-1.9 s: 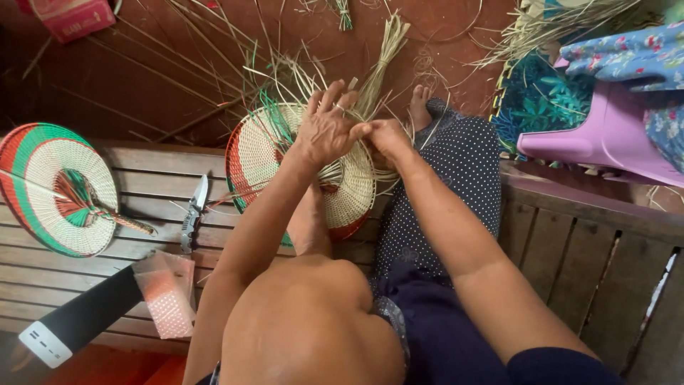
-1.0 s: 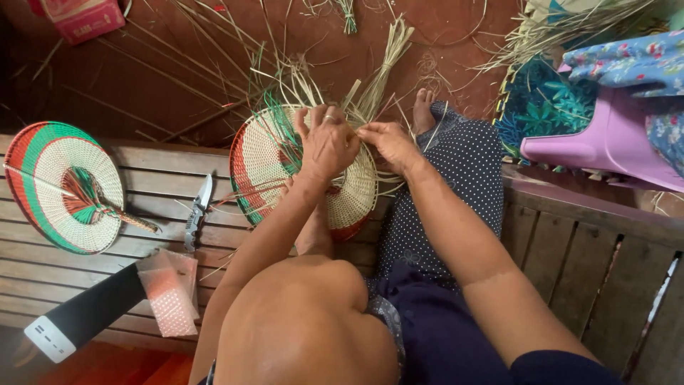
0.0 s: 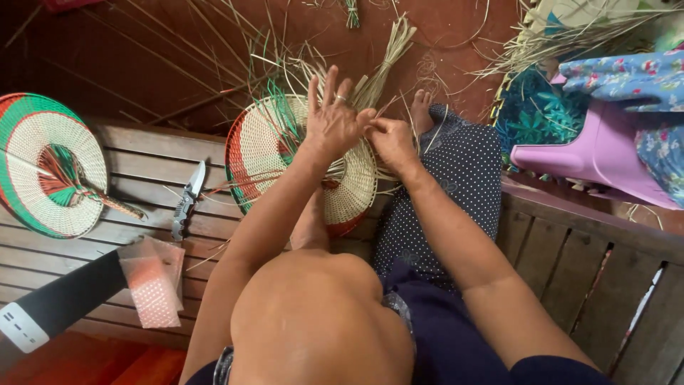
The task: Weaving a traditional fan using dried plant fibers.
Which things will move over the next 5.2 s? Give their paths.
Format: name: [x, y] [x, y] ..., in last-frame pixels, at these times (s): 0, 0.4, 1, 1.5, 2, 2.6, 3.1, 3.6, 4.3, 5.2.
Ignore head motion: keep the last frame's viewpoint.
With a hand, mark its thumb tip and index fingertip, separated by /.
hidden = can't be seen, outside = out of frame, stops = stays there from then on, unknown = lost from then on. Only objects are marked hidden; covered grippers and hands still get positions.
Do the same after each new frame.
bunch of pale fiber strands: [306, 81] [307, 80] [310, 78] [305, 77] [306, 76] [304, 75] [298, 76] [307, 82] [319, 102] [326, 104]
left hand: [374, 109]/[360, 121] [364, 132]/[349, 135] [373, 107]/[376, 108] [370, 117]/[355, 130] [362, 129]/[349, 130] [367, 114]/[366, 118] [362, 101]/[355, 111] [362, 130]/[339, 133] [257, 106]/[256, 109] [333, 151]/[331, 150]
right hand: [360, 129]/[363, 123] [358, 125]/[355, 120] [364, 126]/[361, 128] [360, 128]/[361, 124] [357, 127]/[355, 124] [362, 116]/[359, 126] [351, 118]/[352, 134] [357, 130]/[355, 125] [353, 137]/[353, 126] [347, 140]/[348, 115]

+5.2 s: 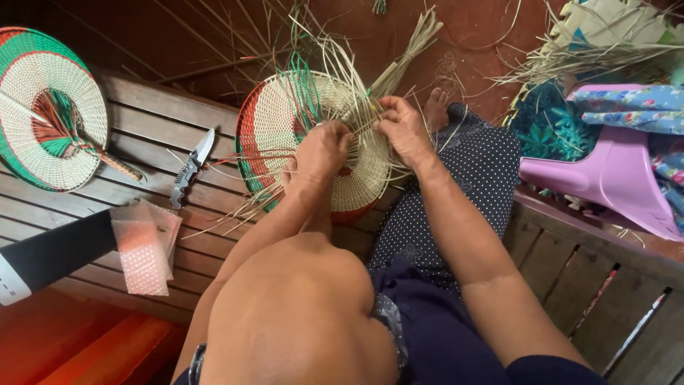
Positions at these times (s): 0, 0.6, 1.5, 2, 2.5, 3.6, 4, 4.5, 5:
bunch of pale fiber strands: [355, 88] [353, 87] [351, 87] [353, 85] [352, 70] [353, 73] [353, 80] stops
left hand: [353, 139]/[350, 137] [351, 142]/[354, 140] [347, 138]/[354, 135] [350, 137]/[350, 140] [358, 121]/[351, 122] [354, 133]/[348, 130] [324, 173]/[322, 169] [280, 180]/[285, 177] [285, 165]/[280, 169]
right hand: [374, 129]/[378, 102] [375, 125]/[379, 106] [377, 124]/[376, 119] [359, 129]/[364, 105] [350, 124]/[355, 105] [362, 131]/[369, 105] [376, 118]/[377, 110] [376, 116]/[375, 116] [380, 121]/[376, 113]

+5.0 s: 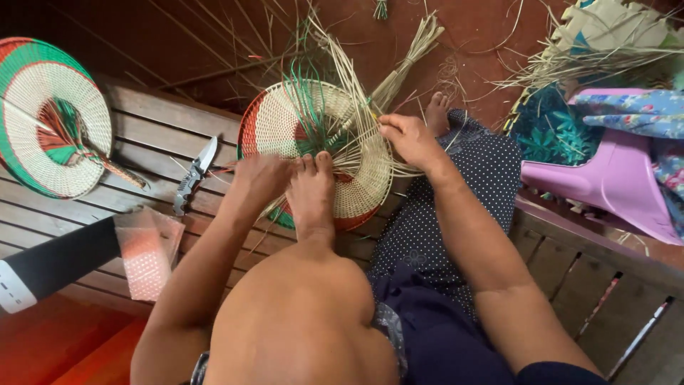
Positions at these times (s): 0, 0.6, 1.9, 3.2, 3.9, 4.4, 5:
small yellow-handled tool: [375, 114] [411, 167] stops
left hand: [287, 171]/[282, 175] [362, 117]/[358, 115] [354, 130]/[350, 127] [351, 128]/[348, 124] [359, 146]/[358, 133] [365, 136]/[359, 133] [365, 144]/[360, 136]
right hand: [381, 128]/[377, 120] [387, 81]/[381, 101] [375, 153]/[374, 132] [354, 143]/[362, 140] [358, 124]/[381, 126] [366, 137]/[374, 135] [362, 126]/[374, 128]

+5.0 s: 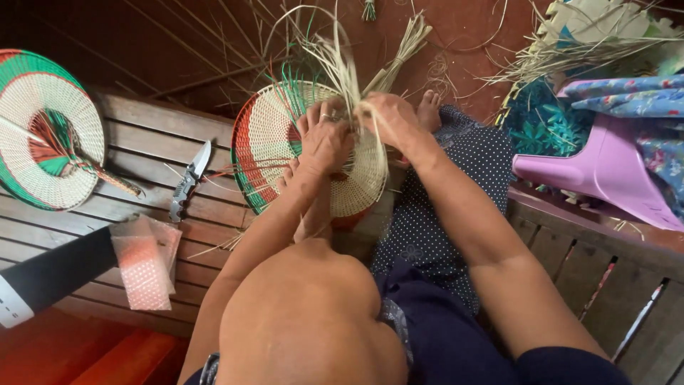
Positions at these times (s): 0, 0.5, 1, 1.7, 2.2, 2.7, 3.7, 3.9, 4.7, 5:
left hand: [356, 139]/[351, 132] [353, 131]/[349, 130] [356, 136]/[354, 131] [360, 133]/[356, 128] [358, 129]/[352, 125] [363, 128]/[357, 121] [338, 106]/[360, 117] [359, 116]/[352, 117] [363, 124]/[360, 121] [354, 127]/[354, 127]
right hand: [352, 121]/[365, 123] [357, 134]/[368, 127] [357, 120]/[364, 118] [366, 124]/[371, 125] [363, 124]/[371, 123] [359, 117]/[365, 116] [367, 120]/[374, 117] [369, 122]/[370, 118] [373, 117]/[371, 120] [368, 116]/[370, 116]

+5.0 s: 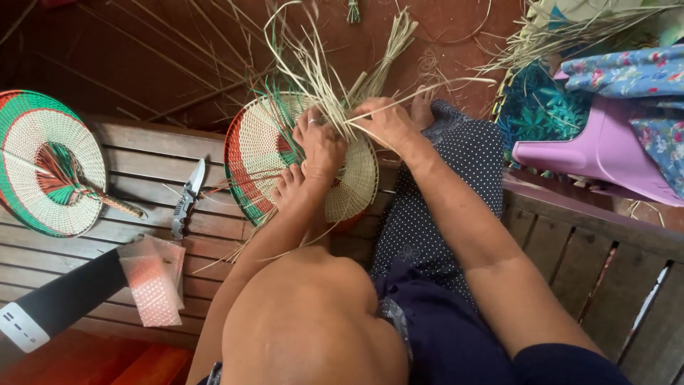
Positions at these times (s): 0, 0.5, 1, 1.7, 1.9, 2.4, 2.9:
bunch of pale fiber strands: [328, 96] [339, 92] [328, 93] [328, 91] [321, 68] [312, 84] [318, 79]
left hand: [340, 134]/[341, 134] [348, 132]/[345, 128] [347, 133]/[344, 128] [341, 134]/[334, 117] [339, 129]/[333, 107] [228, 10]/[223, 12] [343, 122]/[347, 95]
right hand: [352, 123]/[354, 122] [365, 125]/[360, 127] [350, 108]/[347, 101] [329, 152]/[335, 144] [315, 126]/[310, 125] [386, 138]/[422, 88] [364, 144]/[355, 130]

